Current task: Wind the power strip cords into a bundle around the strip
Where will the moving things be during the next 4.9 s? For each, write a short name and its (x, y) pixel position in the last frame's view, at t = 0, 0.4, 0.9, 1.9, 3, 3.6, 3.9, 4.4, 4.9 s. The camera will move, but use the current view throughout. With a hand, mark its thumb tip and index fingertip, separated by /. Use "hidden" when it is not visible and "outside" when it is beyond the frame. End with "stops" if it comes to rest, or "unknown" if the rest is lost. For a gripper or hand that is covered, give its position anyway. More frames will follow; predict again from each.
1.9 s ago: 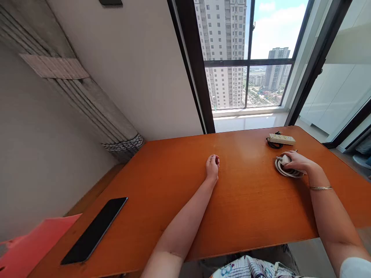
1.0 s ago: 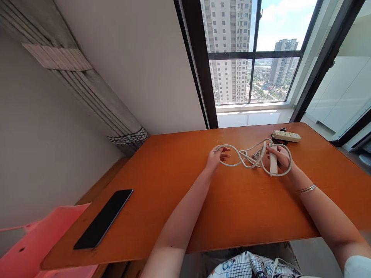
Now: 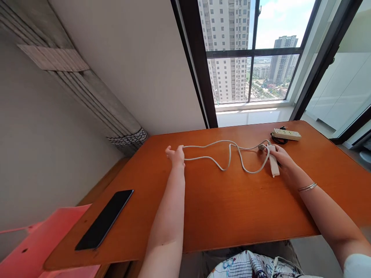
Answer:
white power strip with white cord: (274, 162) (269, 165) (272, 165) (332, 160) (320, 154) (315, 152) stops
cream power strip with black cord: (287, 134) (287, 134) (287, 134) (287, 134) (287, 134) (287, 134) (282, 134) (278, 137) (260, 138)
left hand: (185, 144)/(179, 144) (228, 148)/(228, 147) (248, 161)/(243, 170) unknown
right hand: (262, 149)/(265, 147) (257, 153)/(260, 149) (259, 155)/(260, 149) (309, 151)/(305, 150) (294, 150)/(291, 148) (290, 148)/(291, 143) (284, 138)/(283, 129) (274, 138)/(279, 134) (256, 139)/(259, 127)

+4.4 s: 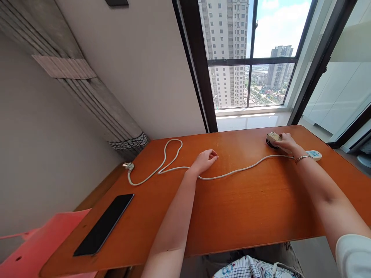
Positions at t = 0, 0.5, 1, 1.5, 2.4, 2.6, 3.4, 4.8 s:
cream power strip with black cord: (277, 141) (259, 140) (271, 134) (306, 148) (320, 162) (309, 145) (299, 147) (302, 149)
left hand: (218, 156)/(217, 157) (236, 163)/(232, 151) (236, 152)/(240, 155) (194, 139)/(197, 139) (223, 164)/(217, 168) (224, 158)/(217, 166) (219, 160)/(212, 166) (226, 159)/(219, 158)
right hand: (273, 142)/(278, 138) (255, 143)/(258, 131) (271, 134)/(268, 124) (300, 149)/(304, 137) (323, 166)/(317, 154) (315, 150)/(309, 140) (301, 145)/(295, 143) (236, 143)/(237, 145)

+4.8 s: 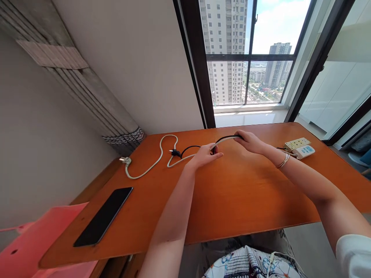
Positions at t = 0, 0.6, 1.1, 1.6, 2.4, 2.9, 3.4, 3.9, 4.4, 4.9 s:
white power strip with white cord: (304, 152) (279, 157) (256, 163) (258, 166) (236, 165) (227, 163) (228, 162) (226, 162) (228, 162) (206, 180)
cream power strip with black cord: (297, 144) (265, 155) (245, 156) (250, 155) (243, 156) (233, 154) (235, 155) (233, 154) (236, 154) (230, 176)
left hand: (224, 153)/(217, 153) (217, 144)/(214, 144) (221, 153)/(223, 156) (218, 140)/(219, 147) (227, 145)/(225, 145) (216, 145)/(216, 141) (218, 146)/(217, 147) (216, 146)/(214, 147) (221, 146)/(219, 148) (215, 147)/(214, 152)
right hand: (234, 138)/(235, 140) (257, 70)/(234, 79) outside/(259, 22) (272, 9)/(275, 20) (265, 20)/(275, 24) (275, 69)/(269, 80) (283, 47)/(284, 48) (275, 73)/(280, 76) (287, 47)/(291, 55) (298, 74)/(298, 81)

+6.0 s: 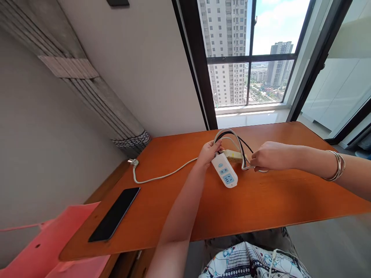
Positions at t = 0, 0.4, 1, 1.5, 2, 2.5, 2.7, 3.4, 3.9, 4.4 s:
white power strip with white cord: (225, 171) (228, 177) (226, 178) (220, 178) (222, 178) (225, 174) (229, 172) (235, 177) (237, 180) (234, 177)
cream power strip with black cord: (234, 156) (244, 163) (242, 163) (241, 164) (241, 163) (243, 161) (246, 160) (246, 163) (245, 164) (245, 166)
left hand: (224, 138)/(219, 145) (201, 136)/(226, 150) (233, 149)/(230, 153) (225, 149)/(225, 155) (230, 156)/(226, 156) (228, 151)/(225, 142) (229, 146)/(229, 144) (238, 153)/(234, 154) (238, 154)/(232, 157) (229, 143)/(229, 148)
right hand: (255, 166)/(260, 168) (214, 140)/(225, 146) (224, 128)/(227, 128) (232, 149)/(221, 131) (229, 145)/(230, 141) (231, 144)/(231, 138) (231, 139)/(232, 135) (231, 132)/(232, 140) (231, 133)/(227, 144) (232, 139)/(225, 135)

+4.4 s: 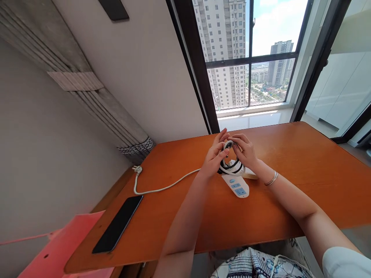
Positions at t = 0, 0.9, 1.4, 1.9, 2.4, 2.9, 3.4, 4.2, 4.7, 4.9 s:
white power strip with white cord: (237, 185) (248, 179) (250, 181) (254, 183) (256, 165) (273, 155) (268, 168) (243, 191) (259, 181) (267, 177)
cream power strip with black cord: (248, 173) (242, 168) (243, 169) (247, 184) (249, 166) (264, 153) (260, 162) (258, 174) (250, 175) (253, 175)
left hand: (230, 149)/(231, 153) (237, 171)/(231, 140) (238, 174)/(234, 142) (233, 158)/(232, 146) (233, 165)/(235, 145) (198, 179)/(198, 173) (206, 142)/(205, 142) (240, 157)/(232, 139) (253, 188)/(243, 140) (264, 184)/(247, 145)
right hand: (233, 145)/(226, 140) (234, 146)/(229, 146) (240, 140)/(234, 138) (248, 133)/(245, 131) (261, 122)/(262, 121) (293, 109)/(294, 108) (258, 124)/(257, 121) (237, 145)/(236, 142) (261, 121)/(264, 119) (262, 119)/(265, 118)

